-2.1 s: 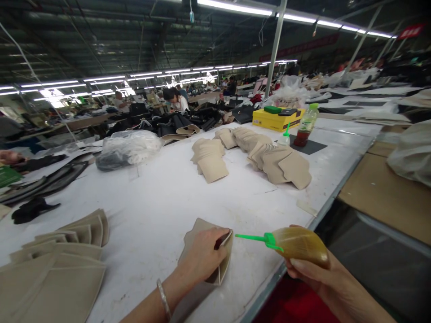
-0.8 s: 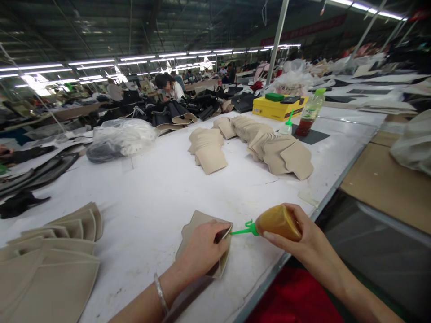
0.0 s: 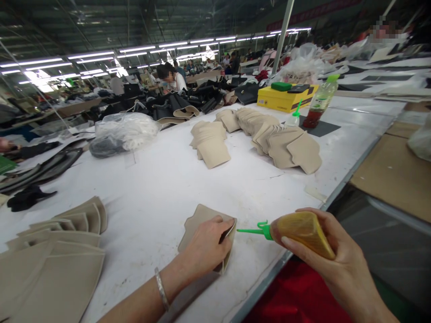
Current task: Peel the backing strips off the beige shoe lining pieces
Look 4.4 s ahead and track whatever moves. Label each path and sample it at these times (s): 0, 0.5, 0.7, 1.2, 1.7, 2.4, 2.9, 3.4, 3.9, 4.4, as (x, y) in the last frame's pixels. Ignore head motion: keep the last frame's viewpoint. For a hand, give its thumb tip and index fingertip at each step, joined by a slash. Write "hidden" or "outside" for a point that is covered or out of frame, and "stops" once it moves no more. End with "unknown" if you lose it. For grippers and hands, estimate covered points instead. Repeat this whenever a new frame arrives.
amber glue bottle with green nozzle: (300, 232) (285, 228) (286, 226) (285, 225) (285, 234) (282, 251) (284, 254) (283, 248) (286, 221) (287, 230)
left hand: (226, 237)/(239, 233) (225, 239)/(238, 233) (226, 239)/(238, 234) (225, 240)/(240, 229) (225, 240)/(239, 226) (225, 242)/(237, 225) (225, 243)/(238, 228) (227, 241)/(237, 224) (225, 240)/(241, 226) (225, 239)/(242, 230)
right hand: (281, 235)/(295, 214) (272, 230)/(284, 215) (273, 227)/(284, 215) (273, 225)/(282, 216) (271, 236)/(278, 226) (270, 254)/(275, 238) (273, 257)/(276, 236) (273, 254)/(276, 231) (275, 223)/(284, 208) (278, 229)/(282, 216)

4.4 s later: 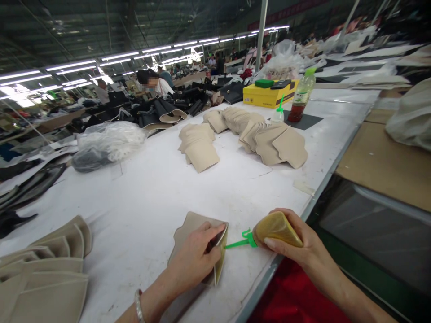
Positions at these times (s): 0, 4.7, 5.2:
beige shoe lining piece: (199, 243) (137, 165) (137, 165)

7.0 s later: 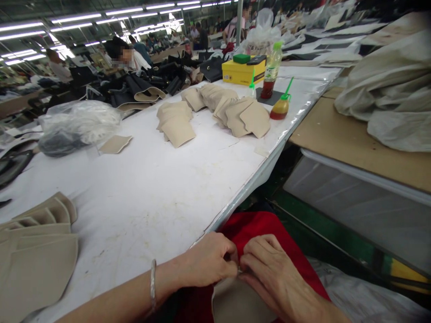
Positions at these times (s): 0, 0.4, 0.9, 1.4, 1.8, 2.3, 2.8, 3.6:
beige shoe lining piece: (239, 301) (244, 295) (250, 317) outside outside outside (269, 322) outside
left hand: (232, 271)/(232, 275) (240, 250)/(236, 254) (261, 284)/(251, 296) (240, 318)/(228, 315) (238, 312)/(234, 317) (255, 309)/(260, 322) (252, 306)/(256, 322) (271, 310)/outside
right hand: (243, 269)/(246, 278) (245, 259)/(251, 269) (271, 319)/outside (266, 307)/(267, 318) (269, 306)/outside (267, 307)/(271, 317) (276, 310)/(283, 319) (296, 312)/outside

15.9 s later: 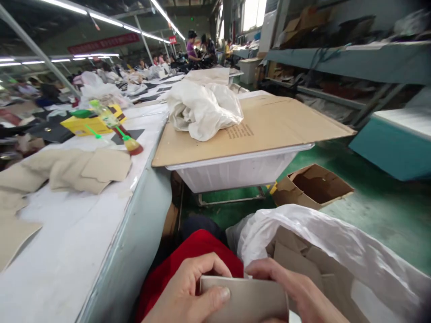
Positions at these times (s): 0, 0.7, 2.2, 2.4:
beige shoe lining piece: (245, 301) (192, 315) (173, 311) (176, 315)
left hand: (232, 291)/(229, 291) outside (168, 306)/(174, 319) (168, 309)/(174, 322)
right hand: outside/(246, 283) (198, 315)/(190, 319) (163, 299)/(167, 303) (159, 304)/(176, 306)

